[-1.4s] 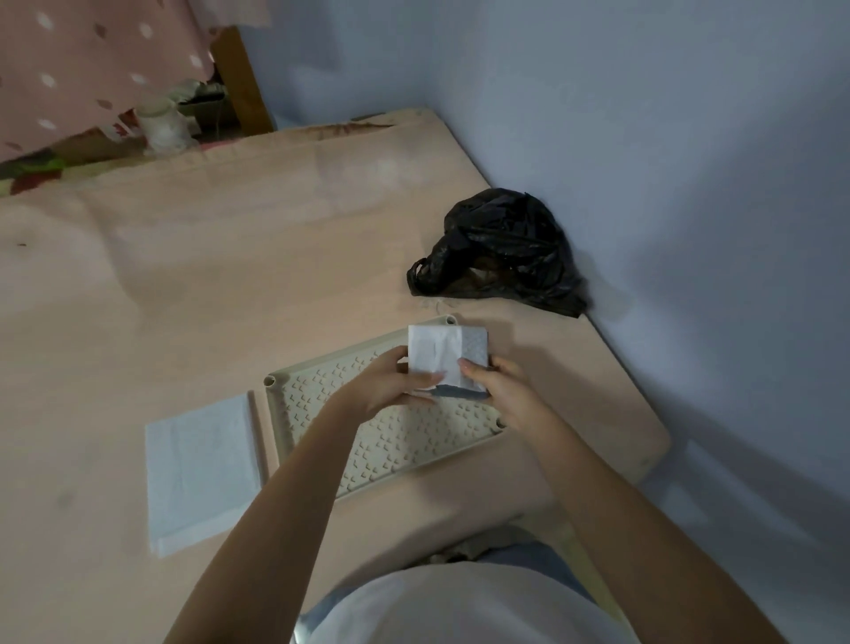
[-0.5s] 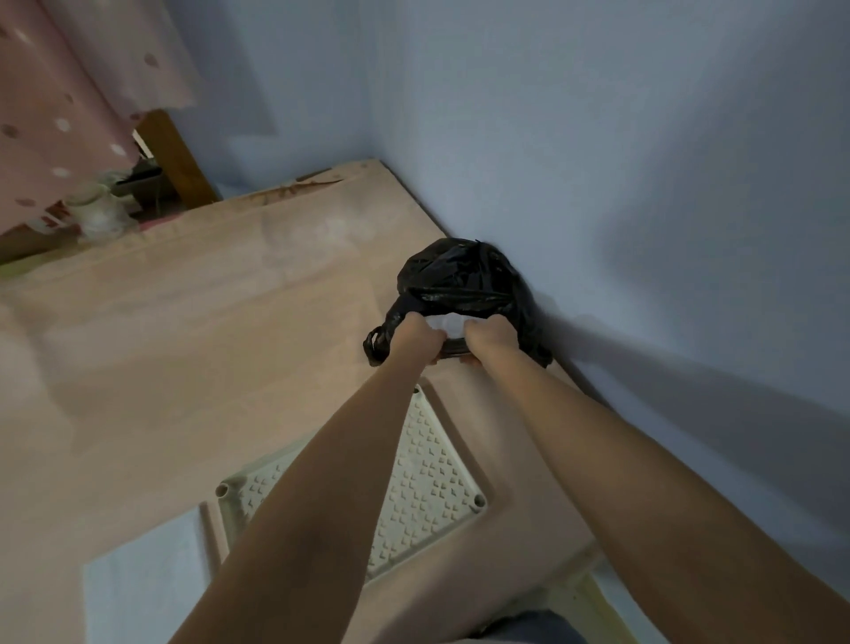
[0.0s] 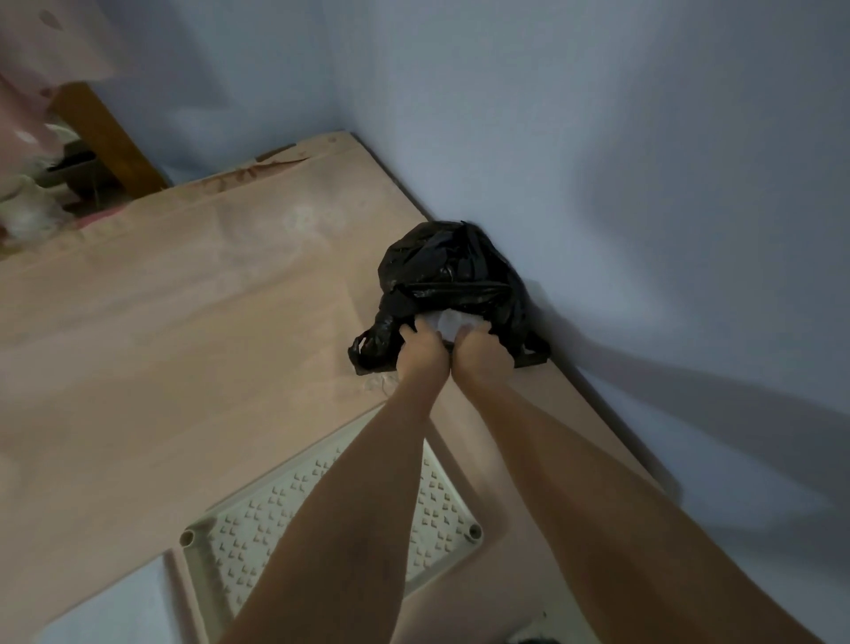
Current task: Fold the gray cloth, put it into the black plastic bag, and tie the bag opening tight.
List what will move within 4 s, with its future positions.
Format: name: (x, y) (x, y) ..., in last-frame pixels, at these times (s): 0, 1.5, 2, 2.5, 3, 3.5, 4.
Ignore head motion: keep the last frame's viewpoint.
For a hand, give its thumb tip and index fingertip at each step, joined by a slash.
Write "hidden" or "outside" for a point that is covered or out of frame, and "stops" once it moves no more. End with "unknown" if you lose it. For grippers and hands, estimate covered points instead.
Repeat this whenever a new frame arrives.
small folded gray and white cloth: (450, 325) (462, 322) (462, 322) (464, 303) hidden hidden hidden
black plastic bag: (449, 285) (453, 292) (456, 294) (469, 282) (486, 221) (480, 255) (442, 247)
left hand: (436, 336)/(417, 317) (445, 357)/(451, 335) (395, 360)/(390, 366) (354, 290)/(355, 290) (339, 108)/(326, 127) (210, 94)/(244, 113) (140, 6)/(171, 5)
right hand: (467, 334)/(480, 332) (535, 336)/(535, 324) (520, 353)/(522, 350) (585, 297)/(595, 304) (694, 61)/(697, 72) (721, 59)/(744, 29) outside

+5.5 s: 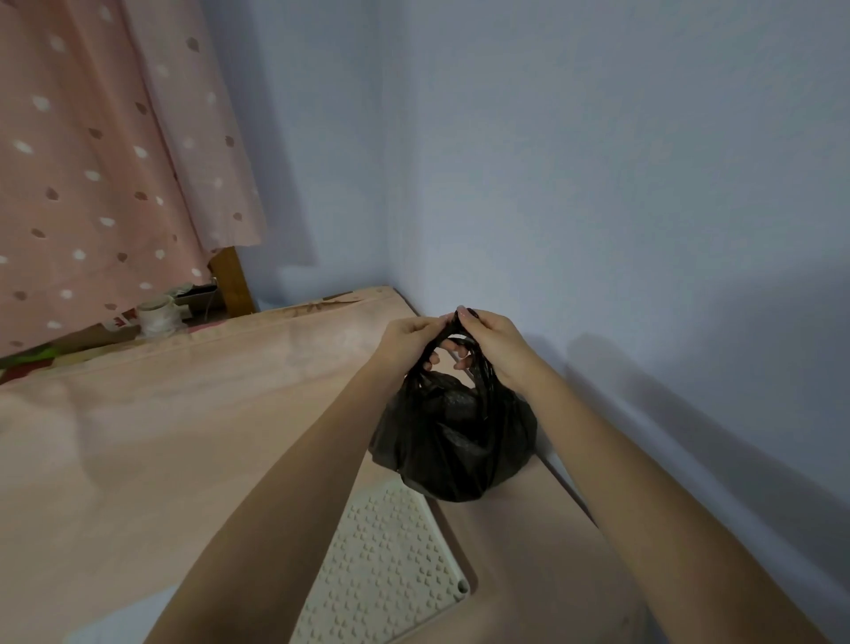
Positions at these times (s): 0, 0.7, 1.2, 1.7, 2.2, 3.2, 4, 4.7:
black plastic bag: (454, 433) (453, 422) (450, 415) (427, 407) (419, 395) (473, 407) (456, 377) (459, 396)
left hand: (441, 315)/(453, 325) (460, 345)/(441, 350) (438, 313)/(441, 314) (344, 368)/(337, 374) (329, 373)/(326, 376) (469, 397)/(466, 376) (411, 367)/(395, 355) (453, 396)/(453, 378)
right hand: (457, 309)/(440, 322) (460, 303)/(446, 321) (473, 321)/(463, 332) (544, 375)/(534, 382) (567, 357)/(552, 362) (480, 403)/(481, 383) (468, 376)/(469, 352) (445, 404)/(452, 380)

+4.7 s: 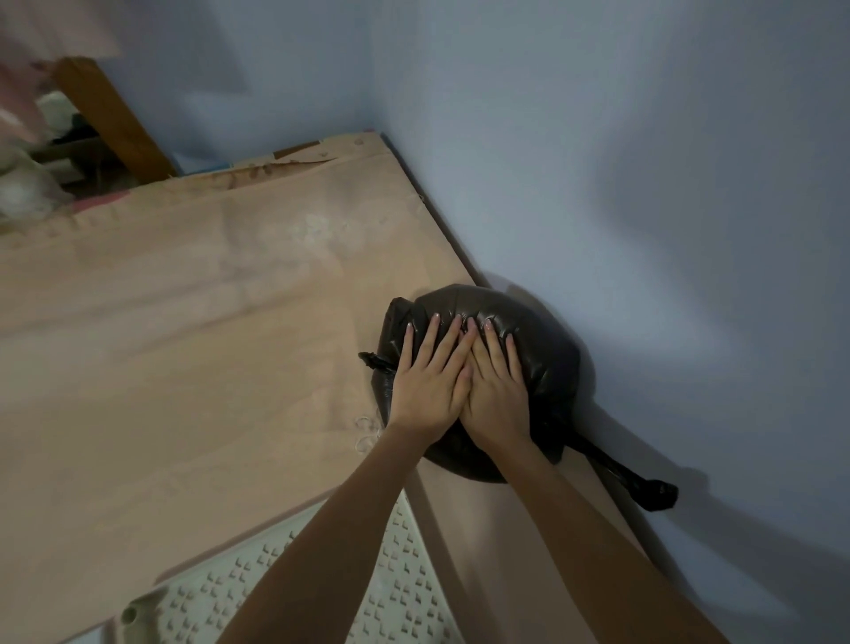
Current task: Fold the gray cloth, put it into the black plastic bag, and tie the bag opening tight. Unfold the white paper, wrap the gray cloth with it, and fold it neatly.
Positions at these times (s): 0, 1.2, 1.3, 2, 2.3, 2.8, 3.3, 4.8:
black plastic bag: (475, 380) (476, 381) (476, 381) (479, 374) (467, 343) (457, 322) (446, 297) (446, 297)
left hand: (466, 366)/(466, 329) (460, 363)/(462, 326) (460, 362)/(461, 327) (459, 460)/(491, 386) (443, 398)/(464, 339) (411, 394)/(424, 328) (331, 489)/(329, 426) outside
right hand: (451, 374)/(465, 332) (448, 369)/(463, 330) (448, 370)/(462, 332) (486, 475)/(527, 398) (479, 425)/(496, 370) (449, 399)/(476, 355) (371, 491)/(387, 429) outside

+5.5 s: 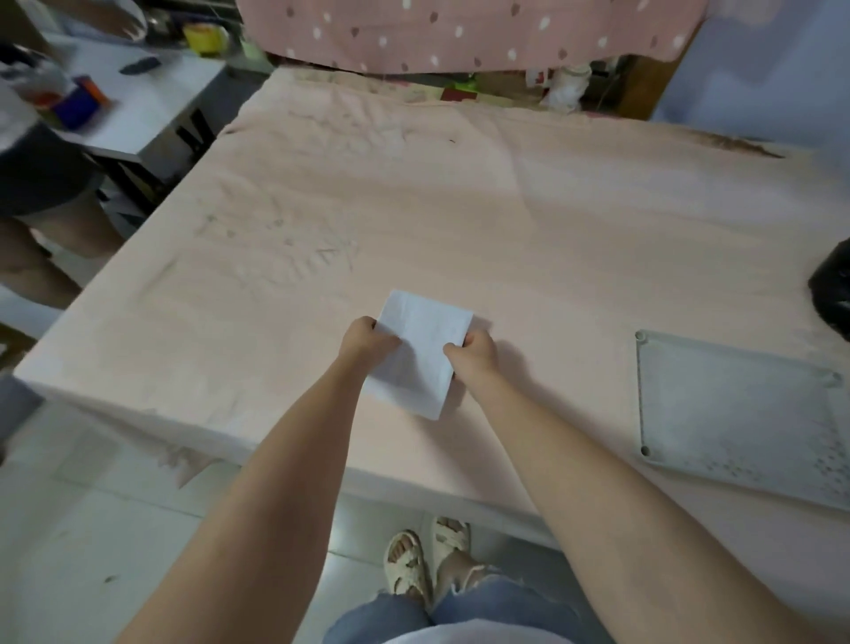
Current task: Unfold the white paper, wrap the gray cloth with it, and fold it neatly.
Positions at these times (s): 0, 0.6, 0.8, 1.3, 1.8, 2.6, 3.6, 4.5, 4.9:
white paper pad with gray center: (418, 353) (389, 364) (397, 366) (407, 372) (404, 378) (409, 357) (410, 358) (413, 349) (413, 346)
left hand: (395, 341)/(384, 338) (356, 344)/(339, 335) (352, 343)/(337, 334) (352, 351)/(337, 343) (355, 329)/(351, 335) (375, 259)/(377, 264) (375, 230)/(374, 234) (426, 241)/(410, 237) (442, 261)/(415, 247)
right hand: (447, 349)/(453, 347) (411, 352)/(420, 346) (404, 352)/(414, 351) (405, 366)/(416, 377) (421, 340)/(423, 347) (436, 288)/(434, 290) (441, 244)/(432, 260) (422, 262)/(423, 264) (396, 302)/(417, 305)

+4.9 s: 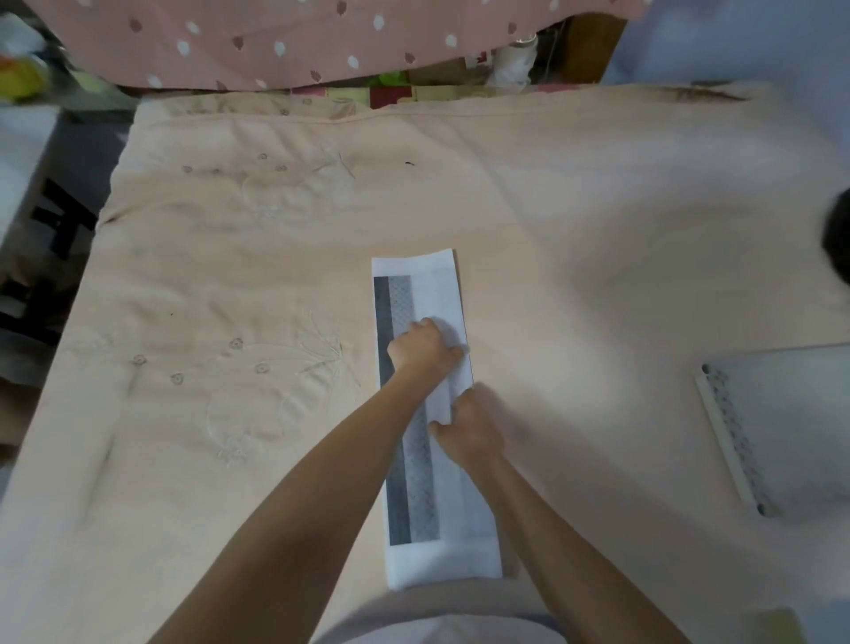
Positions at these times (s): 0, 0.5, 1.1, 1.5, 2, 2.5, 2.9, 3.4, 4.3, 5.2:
white paper pad with gray center: (433, 414) (432, 419) (499, 416) (517, 401) (525, 411) (514, 413) (514, 410) (516, 418) (430, 430) (415, 410)
left hand: (465, 342)/(420, 325) (421, 343)/(418, 353) (563, 316)/(551, 328) (610, 334)/(599, 344) (503, 356)/(492, 351) (426, 392)/(394, 385) (436, 387)/(421, 394) (426, 340)/(418, 343) (241, 353)/(241, 350) (366, 453)/(362, 406)
right hand: (433, 417)/(454, 405) (429, 431)/(438, 441) (592, 415)/(598, 418) (667, 415)/(661, 425) (588, 440)/(588, 431) (429, 495)/(431, 472) (421, 469)/(440, 447) (418, 462)/(437, 465) (223, 516)/(235, 519) (435, 473)/(445, 446)

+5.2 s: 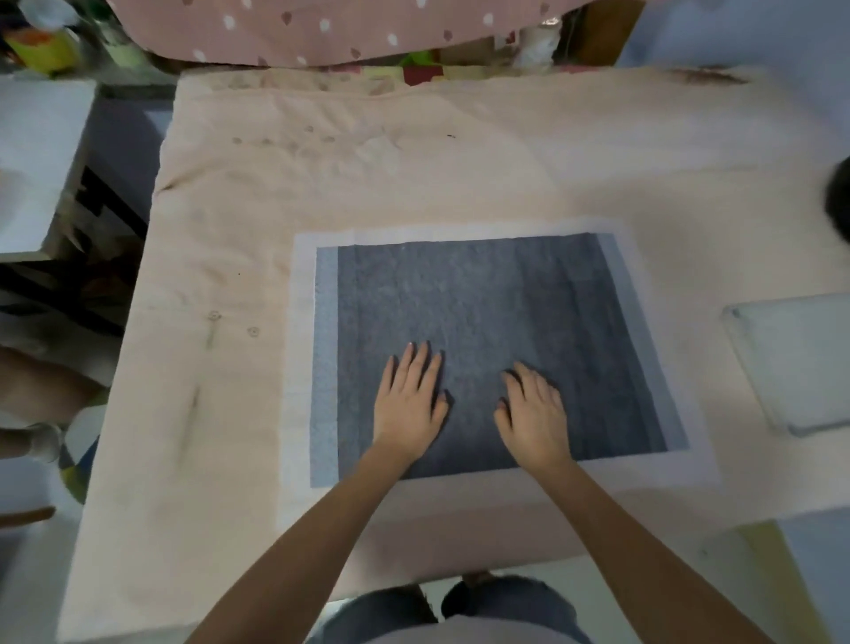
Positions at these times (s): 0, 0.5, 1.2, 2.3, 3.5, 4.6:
white paper pad with gray center: (485, 352) (494, 358) (505, 363) (506, 366) (714, 220) (506, 364)
left hand: (445, 389)/(436, 349) (427, 413)/(407, 379) (483, 481)/(501, 434) (401, 505)/(408, 489) outside (394, 206)/(395, 208)
right hand: (505, 409)/(510, 386) (563, 419)/(563, 382) (574, 509)/(564, 443) (593, 482)/(588, 470) outside (588, 214)/(576, 217)

